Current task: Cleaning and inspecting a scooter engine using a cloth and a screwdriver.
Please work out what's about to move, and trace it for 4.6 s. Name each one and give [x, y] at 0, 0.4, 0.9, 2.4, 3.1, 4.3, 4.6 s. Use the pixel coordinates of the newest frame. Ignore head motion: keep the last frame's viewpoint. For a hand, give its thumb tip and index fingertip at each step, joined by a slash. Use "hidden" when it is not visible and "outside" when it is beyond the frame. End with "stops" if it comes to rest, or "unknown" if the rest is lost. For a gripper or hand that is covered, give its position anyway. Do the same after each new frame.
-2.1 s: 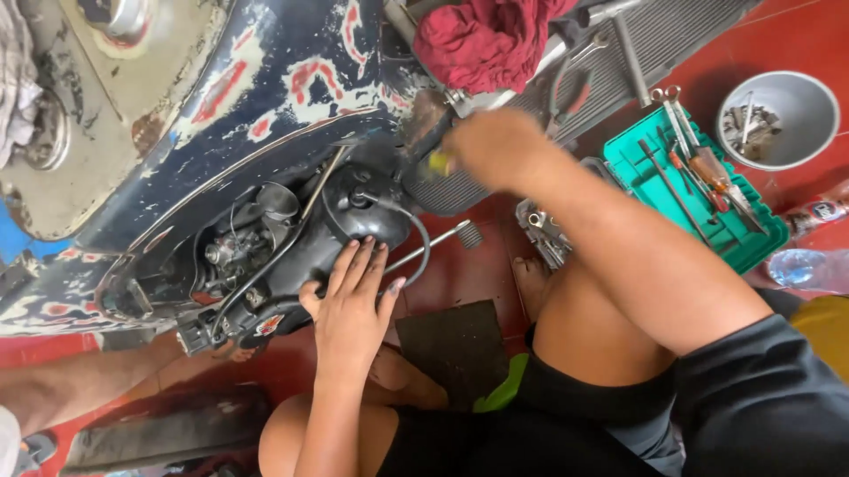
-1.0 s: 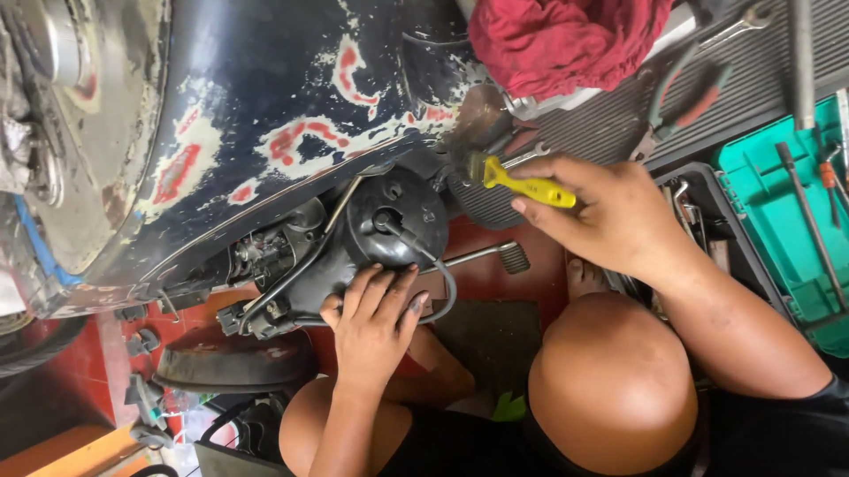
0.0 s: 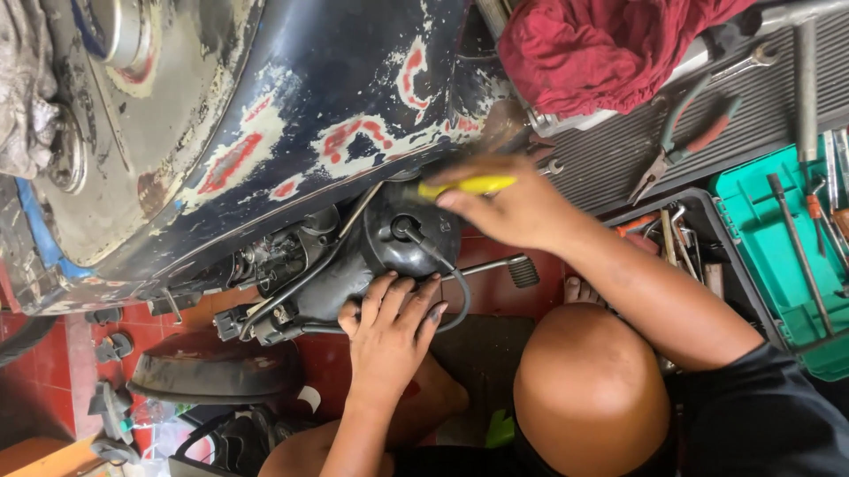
yellow-handled brush: [456, 187] [482, 190] [421, 229] [505, 215] [442, 221] stops
red cloth: [600, 50] [600, 50] [600, 50] [600, 50] [655, 27] [304, 337] [318, 345]
left hand: [440, 305]/[431, 275] [434, 307]/[427, 275] [432, 321]/[432, 290] [326, 403]/[329, 346] [327, 414]/[327, 353] [313, 421]/[320, 362] [304, 419]/[303, 361]
right hand: [451, 199]/[435, 190] [462, 188]/[466, 215] [387, 239]/[398, 229] [557, 125]/[591, 159] [619, 71]/[662, 14] [309, 345]/[284, 307] [330, 291]/[323, 267]

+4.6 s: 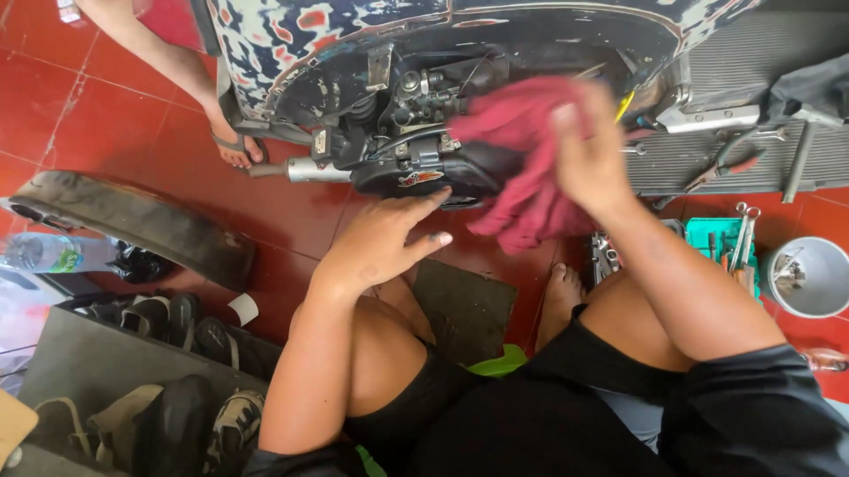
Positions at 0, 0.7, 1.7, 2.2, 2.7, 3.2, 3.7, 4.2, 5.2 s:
red cloth: [533, 152] [587, 173] [603, 149] [585, 149] [583, 202] [479, 221] [598, 138] [430, 186] [533, 170]
left hand: [441, 240]/[445, 192] [446, 247]/[453, 201] [441, 246]/[443, 197] [441, 249]/[443, 198] [446, 248]/[453, 199] [453, 190]/[441, 210] [353, 143]/[349, 111] [330, 143]/[330, 116] [298, 135]/[303, 112]
right hand: [557, 114]/[563, 92] [576, 140]/[592, 113] [571, 161]/[565, 147] [553, 96]/[554, 84] [598, 197]/[578, 185] [496, 246]/[504, 131] [694, 92]/[668, 63] [445, 201]/[408, 183] [572, 122]/[565, 92]

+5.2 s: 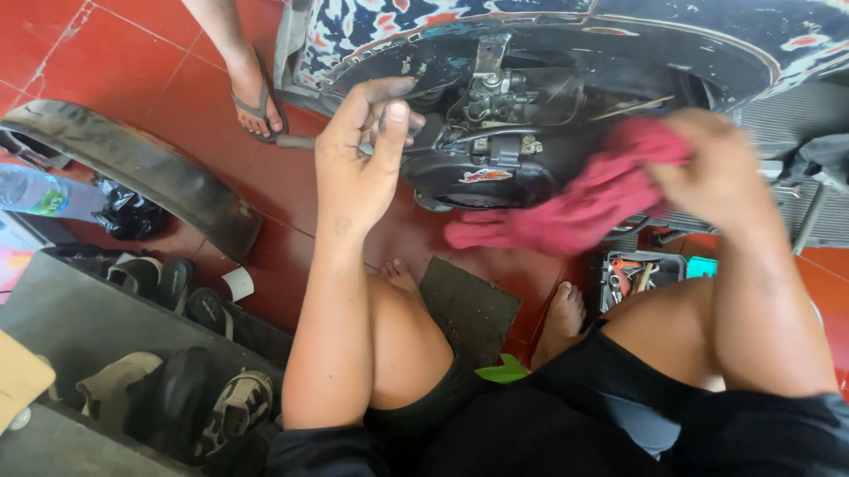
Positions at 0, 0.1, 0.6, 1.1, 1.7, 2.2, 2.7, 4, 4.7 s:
red cloth: [590, 192] [670, 167] [576, 185] [575, 149] [708, 191] [459, 218] [484, 253] [433, 251] [429, 230]
left hand: [404, 109]/[409, 87] [408, 114]/[414, 92] [445, 130]/[447, 102] [479, 158]/[484, 127] [482, 162]/[489, 129] [491, 169]/[496, 131] [475, 177]/[479, 143] [455, 211]/[426, 222] [427, 240]/[417, 211]
right hand: [648, 152]/[647, 121] [737, 120]/[755, 96] [603, 201]/[584, 163] [575, 169]/[564, 132] [677, 224]/[756, 164] [420, 225]/[412, 209] [527, 272]/[530, 261] [459, 254]/[465, 225] [469, 227]/[456, 216]

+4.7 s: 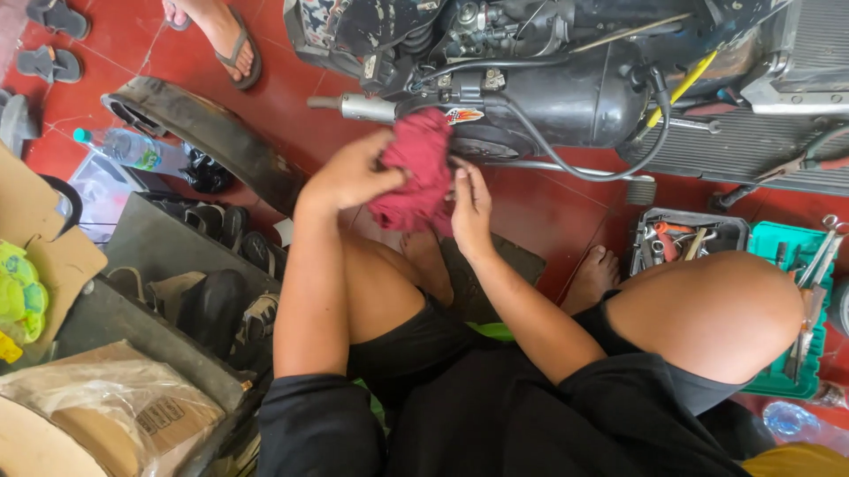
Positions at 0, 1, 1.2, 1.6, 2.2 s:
red cloth: [415, 172] [307, 75] [322, 44] [368, 71] [393, 93]
left hand: [404, 177]/[400, 152] [305, 97]/[280, 61] [368, 88]/[364, 46] [387, 103]/[389, 81] [391, 101]/[390, 72]
right hand: [460, 172]/[451, 163] [446, 184]/[438, 183] [446, 184]/[439, 184] [443, 185]/[440, 186] [432, 198]/[434, 199]

